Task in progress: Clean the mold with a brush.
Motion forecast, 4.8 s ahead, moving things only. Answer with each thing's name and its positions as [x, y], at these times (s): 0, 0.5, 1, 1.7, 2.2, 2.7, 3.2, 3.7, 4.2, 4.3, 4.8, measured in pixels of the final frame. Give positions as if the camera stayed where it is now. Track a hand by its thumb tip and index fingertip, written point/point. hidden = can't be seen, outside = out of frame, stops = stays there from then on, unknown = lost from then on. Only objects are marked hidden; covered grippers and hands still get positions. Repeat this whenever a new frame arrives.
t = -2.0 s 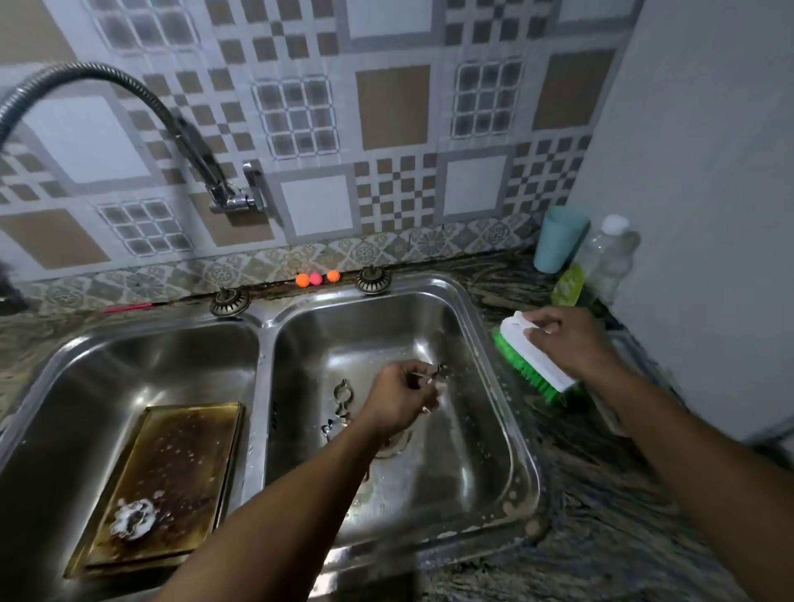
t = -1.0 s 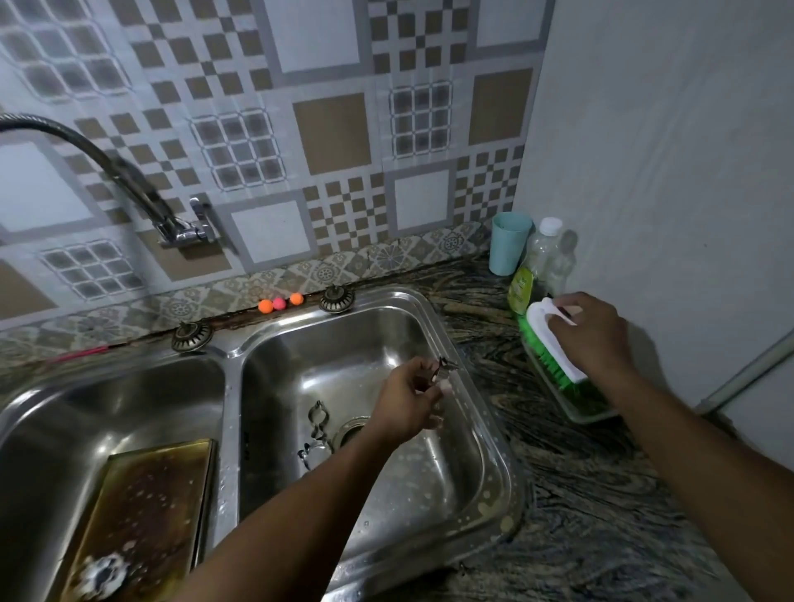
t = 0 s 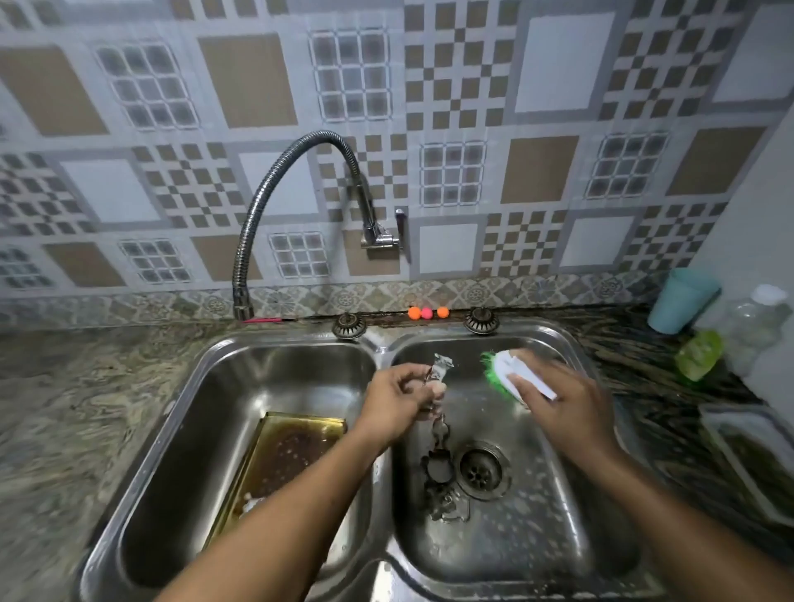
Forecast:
white scrub brush with green bristles: [516, 377] [481, 397] [464, 364] [411, 394] [348, 446] [325, 488] [412, 427] [526, 486] [531, 495] [535, 485] [630, 427]
small metal cutter mold: [437, 371] [442, 384] [426, 362] [381, 361] [300, 422] [292, 513] stops
small metal cutter mold: [440, 499] [440, 499] [440, 499] [440, 499] hidden hidden hidden hidden [443, 487] [450, 481] [572, 414]
left hand: [442, 389]/[437, 379] [447, 401]/[444, 388] [434, 374]/[439, 370] [395, 380]/[403, 370] [298, 423]/[304, 421] [282, 512]/[282, 498] [342, 435]/[346, 426] [460, 510]/[458, 488] [455, 502]/[451, 486] [461, 499]/[459, 479] [577, 409]/[581, 403]
right hand: [513, 375]/[515, 345] [477, 364]/[482, 342] [467, 338]/[479, 318] [414, 371]/[420, 348] [339, 415]/[350, 393] [307, 462]/[320, 440] [399, 400]/[407, 386] [513, 463]/[511, 446] [515, 472]/[513, 454] [522, 461]/[518, 445] [624, 397]/[621, 380]

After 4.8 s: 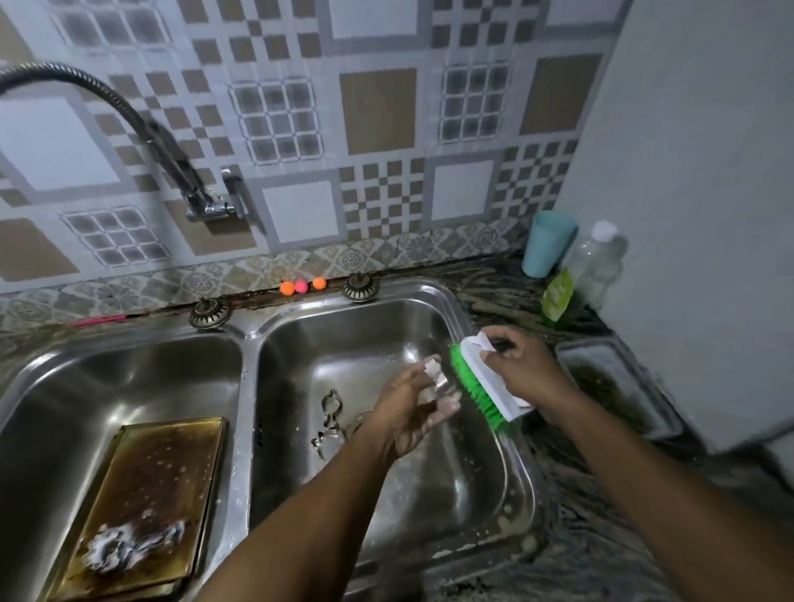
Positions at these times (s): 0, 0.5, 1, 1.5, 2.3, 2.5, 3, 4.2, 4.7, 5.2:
white scrub brush with green bristles: [488, 380] [575, 367] [609, 390] [586, 355] [350, 362] [348, 341] [323, 389] [330, 376] [332, 426] [278, 407]
small metal cutter mold: [433, 376] [490, 382] [527, 397] [489, 381] [323, 366] [316, 369] [262, 380] [281, 368] [274, 380] [245, 375]
left hand: [438, 370]/[446, 363] [501, 389]/[496, 379] [542, 405]/[532, 392] [508, 396]/[498, 383] [343, 382]/[334, 360] [321, 380]/[319, 362] [268, 395]/[265, 368] [288, 385]/[282, 348] [269, 383]/[272, 365] [245, 390]/[248, 372]
right hand: [481, 351]/[478, 334] [570, 337]/[569, 318] [603, 361]/[607, 339] [578, 319]/[582, 312] [351, 323]/[348, 310] [343, 311]/[353, 292] [305, 355]/[324, 332] [331, 344]/[325, 333] [326, 394]/[339, 369] [278, 379]/[292, 353]

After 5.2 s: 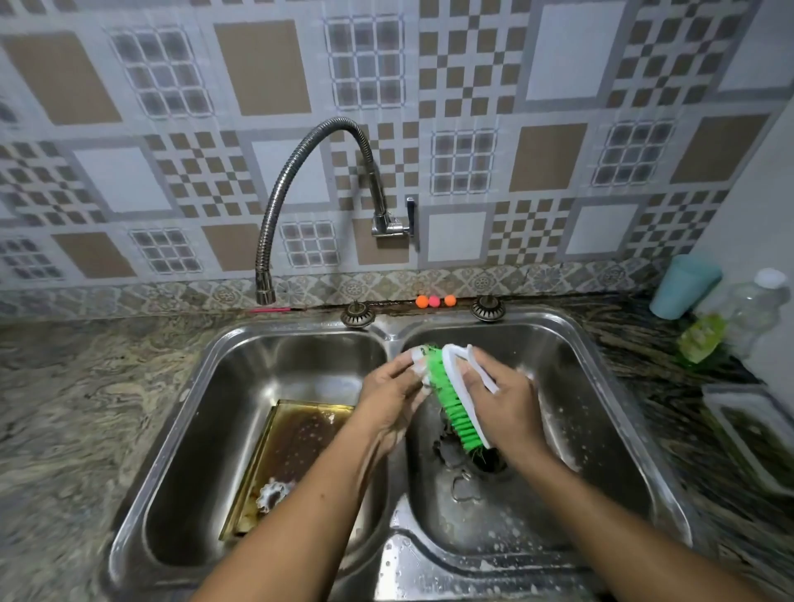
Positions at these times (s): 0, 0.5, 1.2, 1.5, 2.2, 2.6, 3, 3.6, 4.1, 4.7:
white scrub brush with green bristles: [459, 395] [415, 403] [286, 406] [284, 415] [343, 444] [396, 410] [504, 429] [540, 471] [575, 429] [766, 420]
small metal cutter mold: [423, 365] [373, 390] [263, 392] [266, 400] [307, 467] [303, 468] stops
small metal cutter mold: [466, 489] [466, 489] [466, 489] [466, 489] [466, 489] [466, 489] [466, 489] [473, 479] [513, 445] [655, 422]
left hand: [429, 376]/[431, 363] [362, 386]/[369, 374] [249, 393]/[266, 381] [253, 402]/[271, 392] [294, 475]/[300, 444] [315, 430]/[316, 423] [445, 441]/[445, 446] [478, 494]/[485, 483] [508, 455]/[518, 446] [672, 431]/[662, 419]
right hand: [464, 370]/[470, 351] [413, 372]/[421, 356] [288, 376]/[297, 361] [283, 388]/[297, 373] [328, 414]/[344, 402] [386, 379]/[396, 372] [494, 399]/[499, 392] [525, 445]/[524, 438] [564, 402]/[565, 393] [756, 382]/[752, 381]

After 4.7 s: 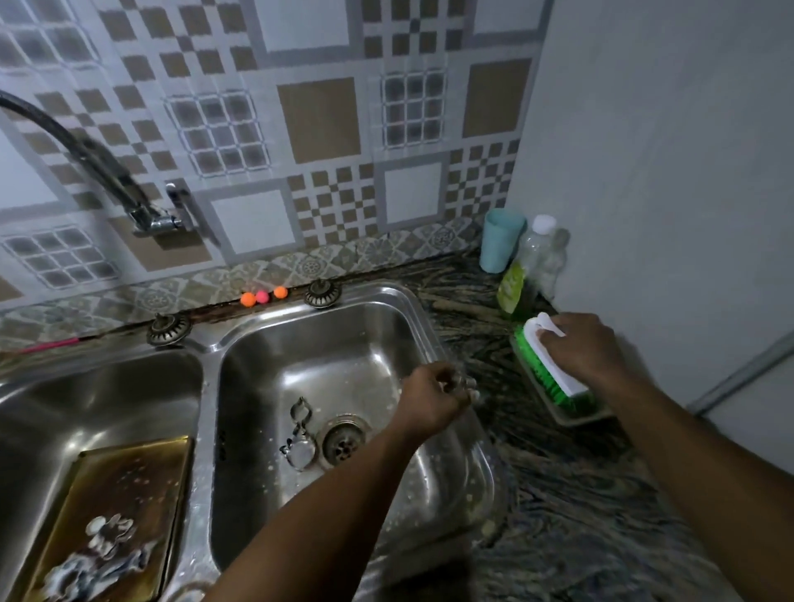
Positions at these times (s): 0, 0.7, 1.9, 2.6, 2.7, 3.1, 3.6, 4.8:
white scrub brush with green bristles: [551, 361] [558, 373] [294, 390] [249, 375] [246, 404] [263, 427] [158, 416] [120, 521]
small metal cutter mold: [460, 386] [475, 380] [240, 373] [214, 367] [204, 367] [195, 386] [147, 406] [82, 537]
left hand: [472, 393]/[467, 382] [489, 394]/[482, 373] [245, 369]/[249, 349] [217, 368]/[224, 347] [204, 364]/[213, 344] [190, 379]/[202, 363] [162, 392]/[177, 372] [79, 554]/[75, 523]
right hand: [539, 328]/[541, 326] [547, 346]/[555, 334] [286, 349]/[290, 333] [248, 349]/[263, 327] [243, 377]/[256, 353] [256, 397]/[270, 374] [155, 391]/[176, 357] [100, 493]/[126, 470]

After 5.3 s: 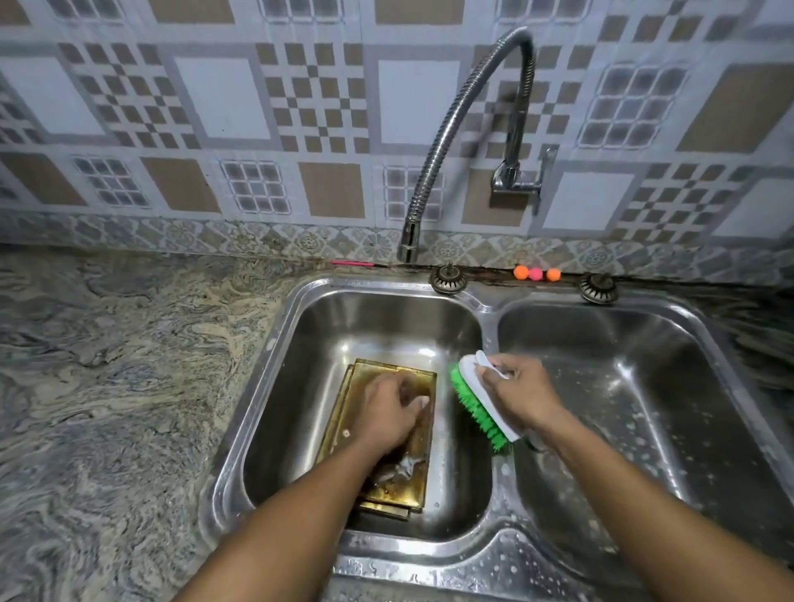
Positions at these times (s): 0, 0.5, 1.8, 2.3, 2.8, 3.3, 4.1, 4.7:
white scrub brush with green bristles: [483, 400] [643, 445] [670, 473] [678, 474] [685, 478] [735, 456] outside outside
round metal cutter mold: hidden hidden [571, 442] [570, 442] [588, 451] [679, 418] outside outside
left hand: [429, 398]/[417, 377] [579, 450]/[569, 433] [595, 466]/[582, 452] [587, 461]/[571, 450] [601, 474]/[578, 463] [694, 418]/[691, 425] outside outside
right hand: [479, 368]/[478, 362] [635, 413]/[633, 409] [662, 441]/[659, 433] [669, 440]/[666, 431] [677, 444]/[673, 436] [737, 417]/[728, 420] outside outside

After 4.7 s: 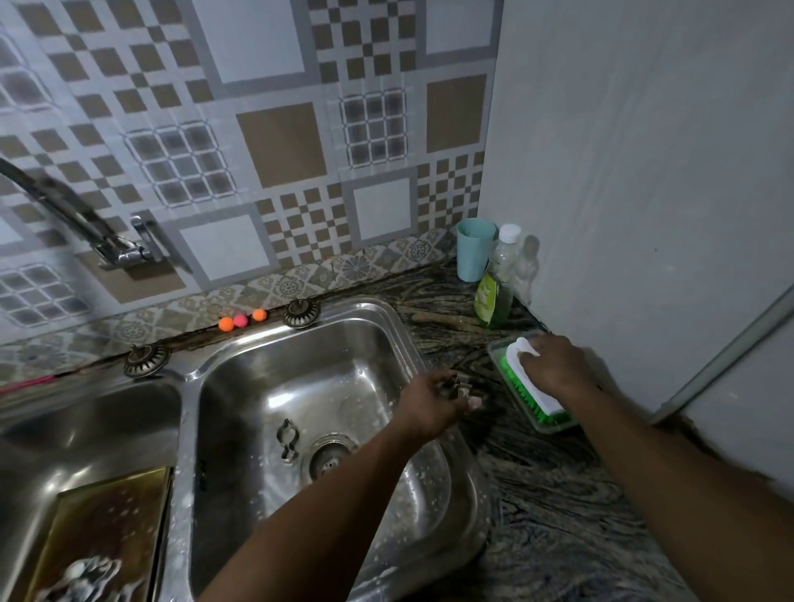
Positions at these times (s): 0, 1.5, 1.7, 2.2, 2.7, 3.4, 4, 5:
white scrub brush with green bristles: [532, 380] [248, 393] [282, 418] [254, 428] [219, 425] [214, 446] [186, 463] [65, 550]
round metal cutter mold: [462, 391] [220, 381] [216, 397] [195, 402] [194, 410] [179, 422] [153, 443] [26, 580]
left hand: [478, 403]/[468, 382] [237, 398]/[233, 374] [224, 405]/[229, 385] [200, 405]/[209, 386] [200, 412]/[203, 396] [185, 389]/[189, 402] [153, 401]/[166, 415] [36, 590]/[40, 553]
right hand: [520, 351]/[527, 343] [248, 356]/[248, 355] [280, 377]/[282, 377] [248, 395]/[261, 374] [217, 397]/[234, 372] [211, 431]/[227, 407] [178, 451]/[201, 426] [36, 531]/[69, 500]

